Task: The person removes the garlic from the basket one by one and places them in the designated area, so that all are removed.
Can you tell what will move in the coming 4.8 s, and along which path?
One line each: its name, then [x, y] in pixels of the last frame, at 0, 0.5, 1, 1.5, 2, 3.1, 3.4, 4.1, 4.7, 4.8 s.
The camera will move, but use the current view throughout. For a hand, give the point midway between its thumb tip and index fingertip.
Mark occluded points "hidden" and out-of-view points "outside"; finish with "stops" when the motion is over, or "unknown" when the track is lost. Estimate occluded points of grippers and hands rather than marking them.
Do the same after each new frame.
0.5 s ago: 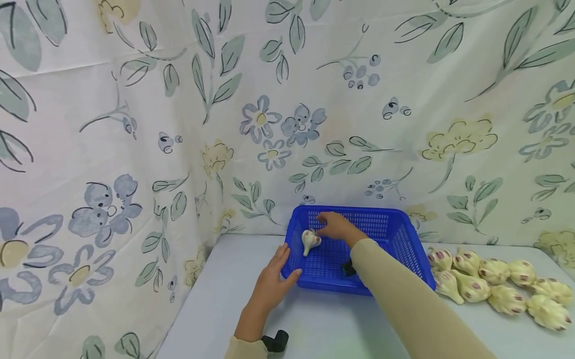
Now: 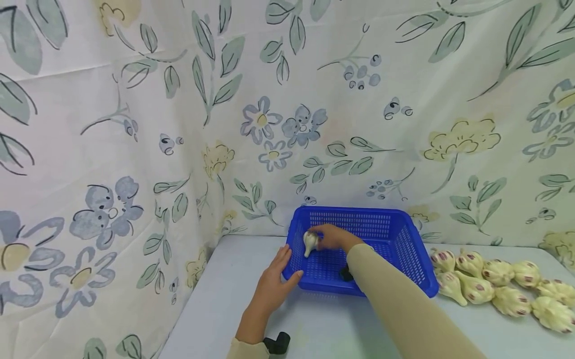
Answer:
white garlic bulb: [311, 241] [315, 247] [317, 249] [321, 247] [327, 244] [331, 243] [333, 243] [341, 239] [356, 232] [360, 231]
right hand: [313, 241] [315, 248] [317, 254] [321, 252] [322, 247] [321, 244] [325, 244] [336, 241] [350, 233] [354, 231]

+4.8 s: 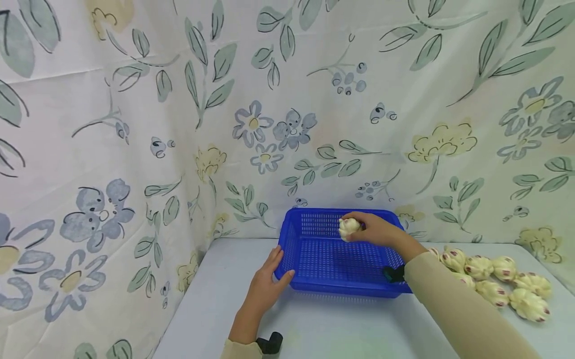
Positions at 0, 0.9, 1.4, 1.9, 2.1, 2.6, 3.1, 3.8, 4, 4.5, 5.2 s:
white garlic bulb: [349, 229] [394, 239] [425, 256] [444, 279] [447, 286] [441, 303] [443, 312] [448, 308] [448, 307] stops
right hand: [343, 231] [391, 239] [424, 254] [445, 277] [447, 284] [437, 302] [441, 314] [451, 310] [452, 308] [448, 306] [451, 302]

